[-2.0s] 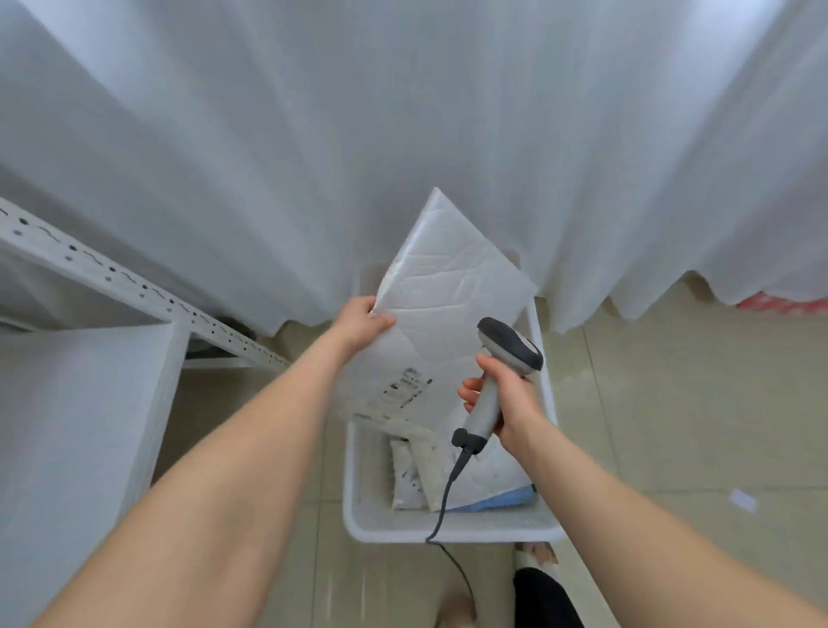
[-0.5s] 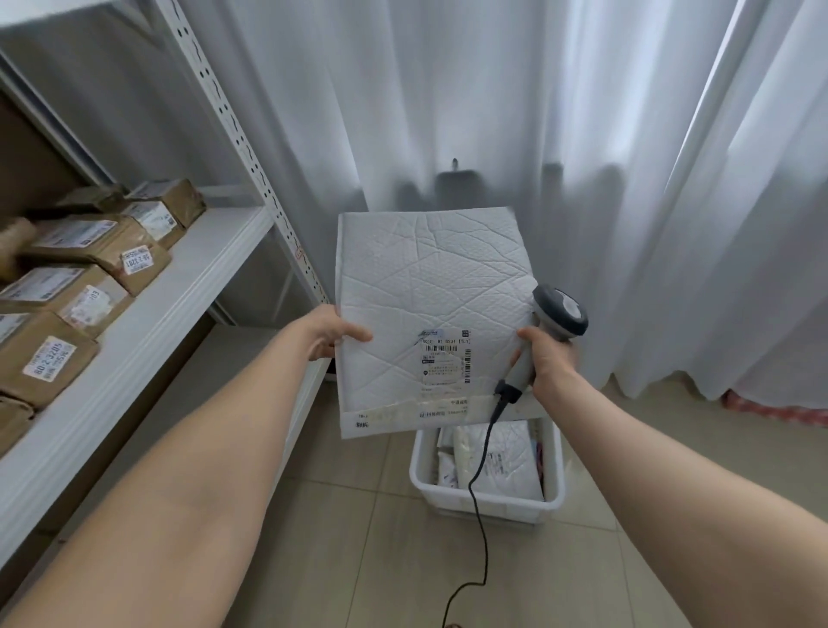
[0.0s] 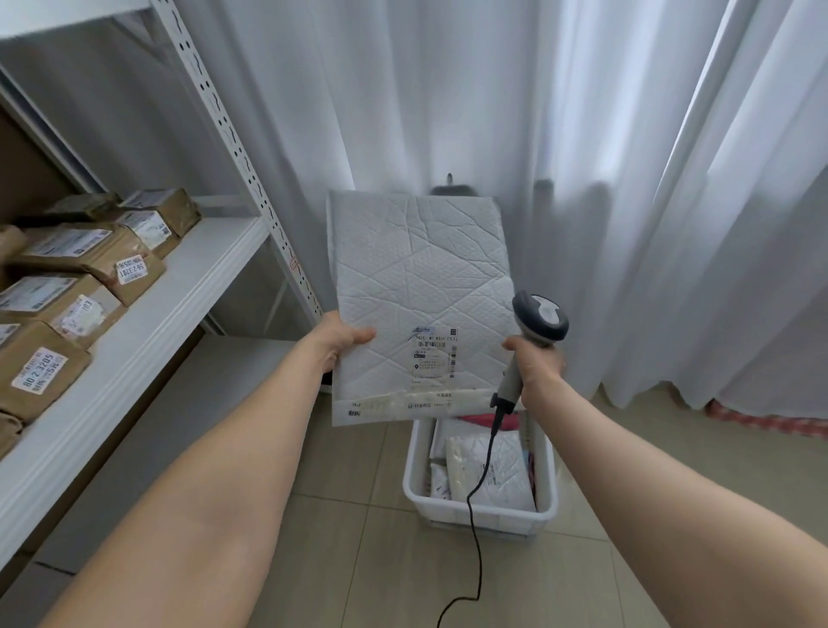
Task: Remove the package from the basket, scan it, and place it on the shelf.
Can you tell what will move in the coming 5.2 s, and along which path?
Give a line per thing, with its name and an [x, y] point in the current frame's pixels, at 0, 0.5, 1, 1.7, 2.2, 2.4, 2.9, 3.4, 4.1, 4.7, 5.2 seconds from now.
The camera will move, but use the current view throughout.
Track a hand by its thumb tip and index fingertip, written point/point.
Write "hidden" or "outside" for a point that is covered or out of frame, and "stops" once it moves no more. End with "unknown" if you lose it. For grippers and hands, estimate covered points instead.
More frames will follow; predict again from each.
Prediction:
handheld barcode scanner: [529, 344] [505, 363] [522, 372] [537, 370] [530, 389] [496, 422] [351, 482] [202, 543] [137, 614] outside [182, 560]
large white padded mailer: [420, 307] [416, 292] [419, 301] [418, 303] [409, 352] [392, 386] [272, 477] [156, 538] [77, 611] [68, 618] [53, 624]
left hand: [375, 338]/[367, 322] [382, 324]/[369, 313] [384, 328]/[371, 316] [385, 331]/[372, 318] [374, 367]/[364, 360] [351, 404]/[342, 395] [235, 515]/[228, 493] [92, 592]/[68, 588] outside outside [129, 583]/[126, 576]
right hand: [503, 344]/[512, 344] [481, 371]/[482, 371] [497, 380]/[501, 382] [511, 378]/[516, 372] [502, 396]/[503, 391] [466, 430]/[475, 422] [331, 494]/[338, 491] [186, 563]/[188, 561] outside/[124, 627] outside [161, 577]/[167, 570]

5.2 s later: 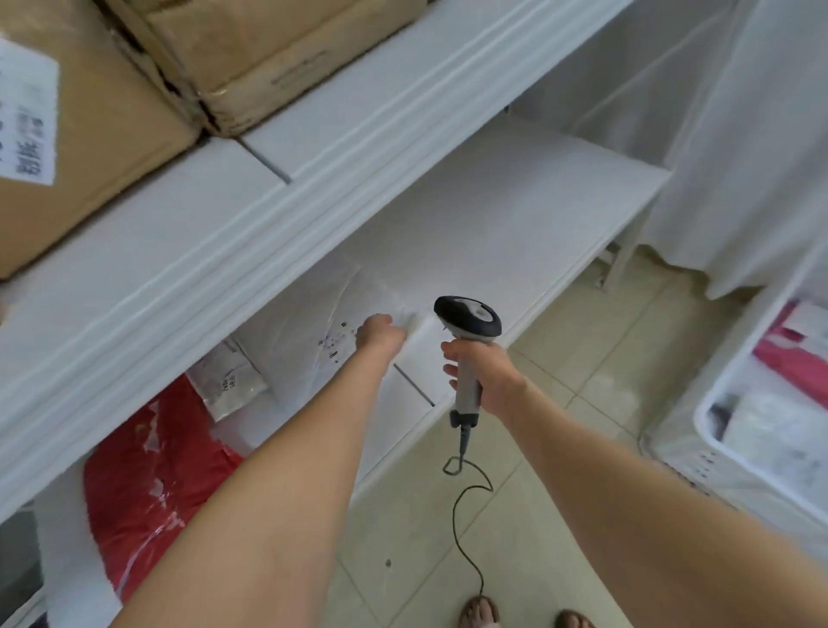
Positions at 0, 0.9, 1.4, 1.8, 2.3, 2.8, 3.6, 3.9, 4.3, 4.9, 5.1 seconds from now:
handheld barcode scanner: [468, 347] outside outside outside outside outside hidden hidden hidden hidden hidden
glossy white bubble mailer: [779, 440] [779, 440] [779, 440] [804, 464] [809, 445] outside hidden hidden outside outside outside
left hand: [396, 335]/[390, 325] outside outside outside/[819, 397] outside/[824, 405] outside outside unknown
right hand: [442, 351]/[448, 347] outside outside outside outside outside unknown

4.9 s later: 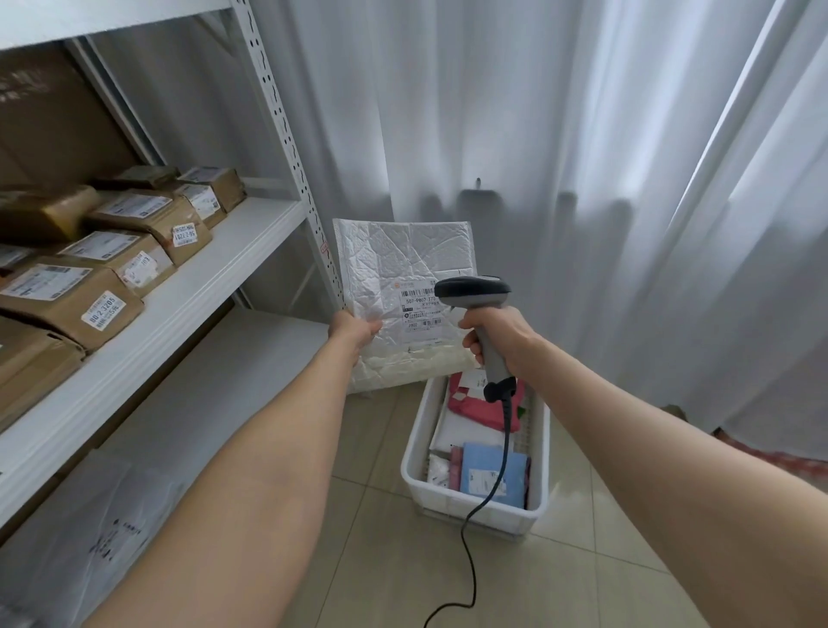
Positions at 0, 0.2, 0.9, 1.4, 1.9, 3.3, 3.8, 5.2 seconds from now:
handheld barcode scanner: [484, 324] [485, 324] [439, 355] [310, 403] [244, 411] [203, 436] [243, 402] [518, 436]
glossy white bubble mailer: [408, 303] [408, 303] [334, 362] [245, 421] [195, 425] [133, 456] [145, 451] hidden
left hand: [382, 323]/[356, 320] [381, 324]/[356, 320] [318, 394]/[311, 388] [224, 473]/[207, 458] [175, 480]/[152, 457] [127, 488]/[109, 485] [195, 425]/[185, 423] [483, 430]/[468, 420]
right hand: [462, 328]/[463, 329] [464, 326]/[465, 326] [415, 364]/[421, 354] [293, 413]/[298, 404] [231, 421]/[236, 415] [187, 445]/[194, 442] [227, 408]/[230, 405] [508, 424]/[509, 433]

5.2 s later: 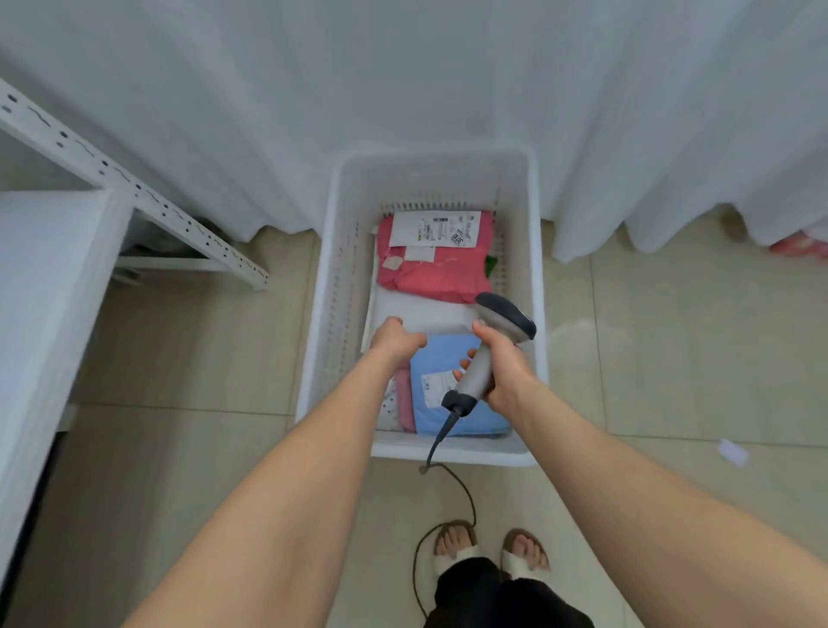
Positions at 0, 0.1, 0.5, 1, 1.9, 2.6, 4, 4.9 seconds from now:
handheld barcode scanner: [490, 346] [490, 348] [483, 354] [486, 331] outside hidden hidden hidden
blue padded mailer: [453, 386] [453, 386] [457, 385] [436, 321] hidden hidden hidden hidden
left hand: [423, 340]/[395, 322] [426, 347]/[400, 333] [437, 361]/[413, 352] [406, 315]/[403, 305] outside unknown
right hand: [468, 327]/[471, 342] [468, 331]/[470, 346] [468, 338]/[466, 353] [467, 314]/[466, 327] outside unknown

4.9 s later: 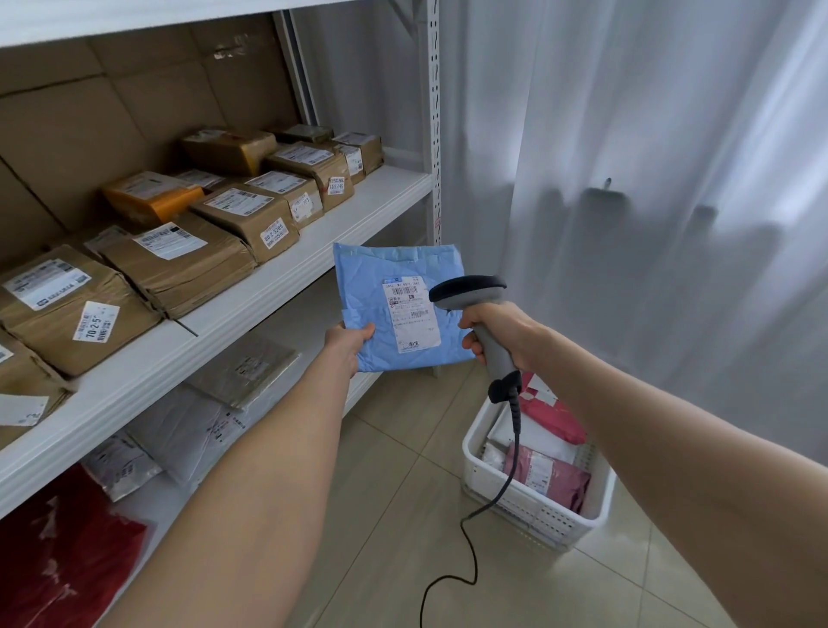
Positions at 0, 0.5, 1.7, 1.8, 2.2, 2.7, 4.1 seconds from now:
handheld barcode scanner: [483, 324] [470, 331] [386, 348] [387, 338] [382, 301] [336, 316] [406, 309]
blue padded mailer: [404, 306] [391, 309] [330, 346] [346, 332] [353, 303] [295, 318] [292, 327]
left hand: [378, 328]/[370, 329] [368, 331]/[361, 333] [317, 369]/[317, 363] [327, 365]/[329, 356] [342, 337]/[328, 320] [288, 341]/[277, 331] [369, 315]/[366, 311]
right hand: [462, 327]/[464, 323] [452, 333]/[452, 330] [365, 349]/[371, 347] [369, 340]/[373, 338] [369, 305]/[375, 299] [325, 317]/[328, 318] [396, 310]/[396, 309]

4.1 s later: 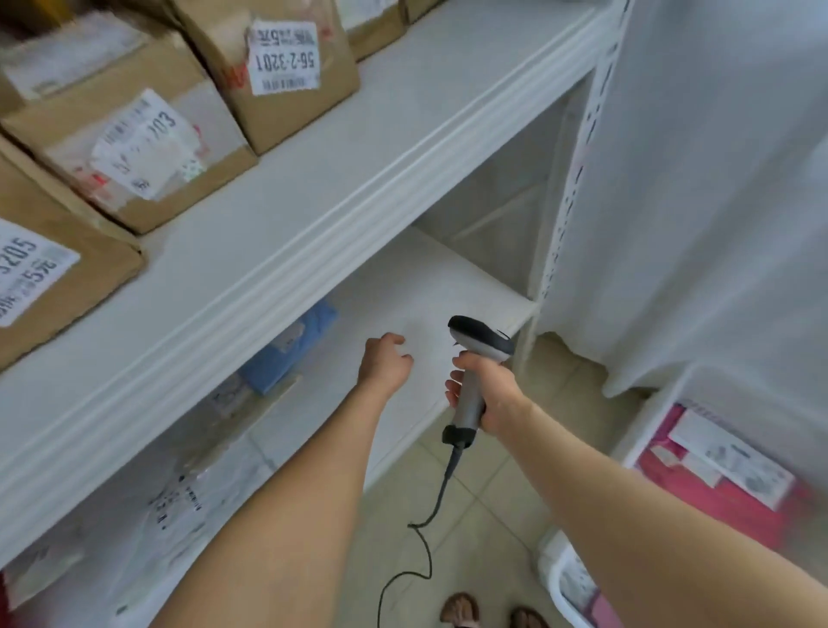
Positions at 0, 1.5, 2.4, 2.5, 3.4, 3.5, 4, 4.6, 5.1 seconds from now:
handheld barcode scanner: [476, 369] outside outside outside hidden hidden hidden hidden hidden
dusty pink poly mailer: [605, 611] [680, 622] [729, 596] [774, 588] hidden hidden hidden hidden hidden
left hand: [403, 354]/[400, 338] [690, 597]/[678, 559] [723, 567]/[732, 575] [750, 548]/[762, 554] outside outside unknown
right hand: [455, 370]/[455, 368] [759, 623]/outside outside outside unknown

